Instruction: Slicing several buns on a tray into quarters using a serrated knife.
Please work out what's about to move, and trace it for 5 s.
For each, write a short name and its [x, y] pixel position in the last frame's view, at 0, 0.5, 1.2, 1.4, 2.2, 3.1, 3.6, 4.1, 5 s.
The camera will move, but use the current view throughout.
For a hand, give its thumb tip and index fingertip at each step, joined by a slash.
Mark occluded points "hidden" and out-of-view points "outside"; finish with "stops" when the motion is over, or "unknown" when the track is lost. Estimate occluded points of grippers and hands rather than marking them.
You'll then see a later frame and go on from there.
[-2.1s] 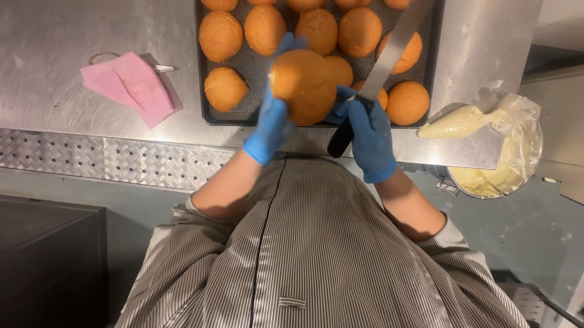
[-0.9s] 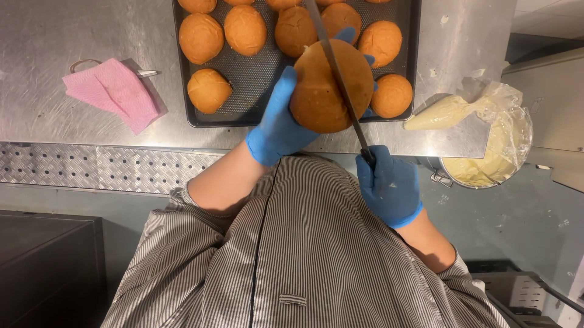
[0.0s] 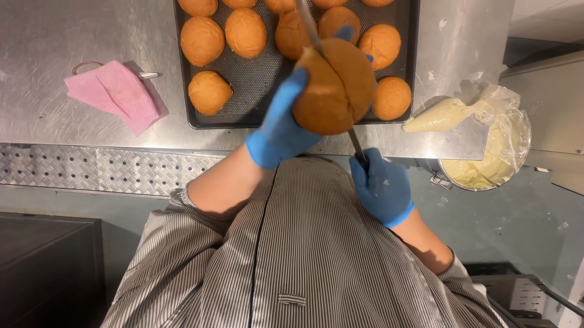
serrated knife with black handle: [334, 82] [332, 93] [357, 91] [368, 91] [354, 90] [406, 93] [359, 88] [339, 95] [318, 87]
round golden bun: [334, 87] [326, 90] [334, 89] [341, 90] [347, 85] [325, 83] [342, 80] [324, 68] [306, 76]
left hand: [301, 78]/[344, 61] [281, 70]/[331, 58] [292, 81]/[337, 63] [300, 81]/[346, 68] [304, 75]/[344, 65] [290, 77]/[331, 55] [308, 70]/[345, 58] [292, 61]/[331, 51] [286, 75]/[282, 47]
right hand: [352, 160]/[361, 160] [366, 174]/[369, 174] [368, 172]/[375, 173] [371, 173]/[377, 172] [366, 167]/[375, 170] [396, 179]/[395, 173] [367, 167]/[374, 161] [360, 175]/[367, 175] [346, 158]/[350, 165]

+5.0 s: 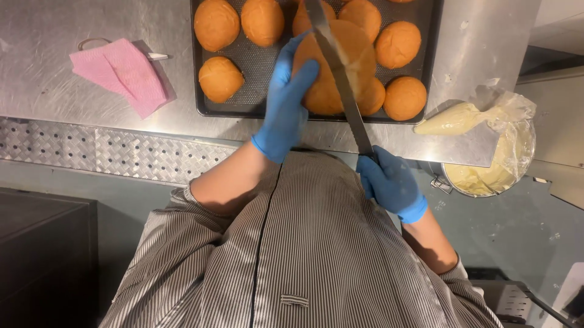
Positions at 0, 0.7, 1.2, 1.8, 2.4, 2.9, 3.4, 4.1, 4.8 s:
serrated knife with black handle: [342, 80] [448, 77] [505, 100] [425, 65] [375, 87] [372, 94] [366, 80] [405, 89] [385, 86]
round golden bun: [335, 68] [263, 76] stops
round golden bun: [344, 59] [344, 59] [373, 81] [376, 78] [398, 96] [400, 113] [408, 121] [369, 70] [411, 95]
left hand: [313, 66]/[310, 34] [326, 89]/[322, 46] [339, 106]/[344, 51] [302, 44]/[366, 25] [322, 81]/[370, 68] [345, 97]/[381, 76] [346, 97]/[383, 77] [311, 52]/[349, 46] [337, 60]/[376, 36]
right hand: [365, 158]/[367, 165] [429, 154]/[424, 163] [443, 148]/[440, 150] [389, 145]/[386, 139] [387, 172]/[394, 168] [379, 176]/[387, 177] [373, 163]/[381, 164] [409, 181]/[416, 179] [393, 169]/[403, 174]

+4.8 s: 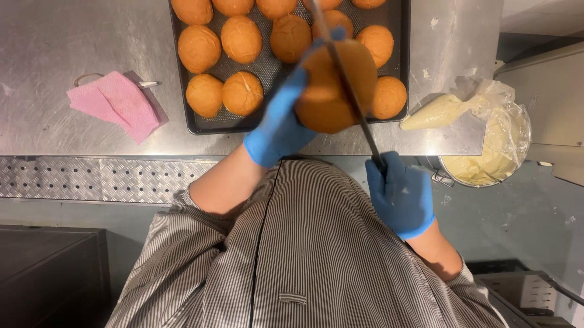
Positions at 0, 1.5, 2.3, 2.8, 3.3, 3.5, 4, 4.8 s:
serrated knife with black handle: [349, 89] [388, 91] [349, 89] [347, 78] [335, 74] [334, 79] [414, 85] [453, 82]
round golden bun: [335, 87] [312, 86] [340, 85] [349, 94] [343, 87] [336, 88] [291, 92] [281, 97]
round golden bun: [354, 101] [354, 101] [354, 101] [354, 101] [354, 101] [354, 101] [354, 101] [396, 130]
left hand: [296, 70]/[330, 45] [269, 73]/[313, 61] [310, 77]/[345, 53] [312, 84]/[342, 71] [308, 84]/[332, 62] [314, 92]/[313, 59] [293, 86]/[294, 65] [376, 164]/[402, 89]
right hand: [370, 165]/[379, 169] [395, 179]/[398, 171] [363, 170]/[370, 170] [359, 163]/[367, 165] [361, 155]/[370, 158] [360, 156]/[364, 163] [407, 152]/[406, 158] [414, 127]/[410, 121]

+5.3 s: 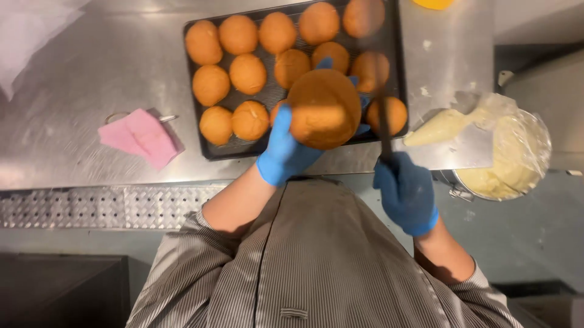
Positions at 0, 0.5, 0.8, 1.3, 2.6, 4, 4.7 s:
serrated knife with black handle: [381, 89] [341, 102] [335, 105] [330, 100] [351, 109] [383, 115] [350, 117]
round golden bun: [323, 108] [331, 118] [323, 105] [334, 121] [339, 119] [312, 105] [335, 102]
left hand: [281, 113]/[327, 77] [303, 126]/[333, 110] [303, 117]/[321, 111] [307, 123]/[335, 102] [304, 111]/[340, 98] [274, 102]/[314, 82] [307, 98]/[334, 87]
right hand: [383, 163]/[382, 162] [363, 180]/[370, 178] [362, 185]/[370, 185] [355, 179]/[364, 180] [370, 189]/[377, 190] [392, 194]/[394, 191] [368, 193]/[372, 191]

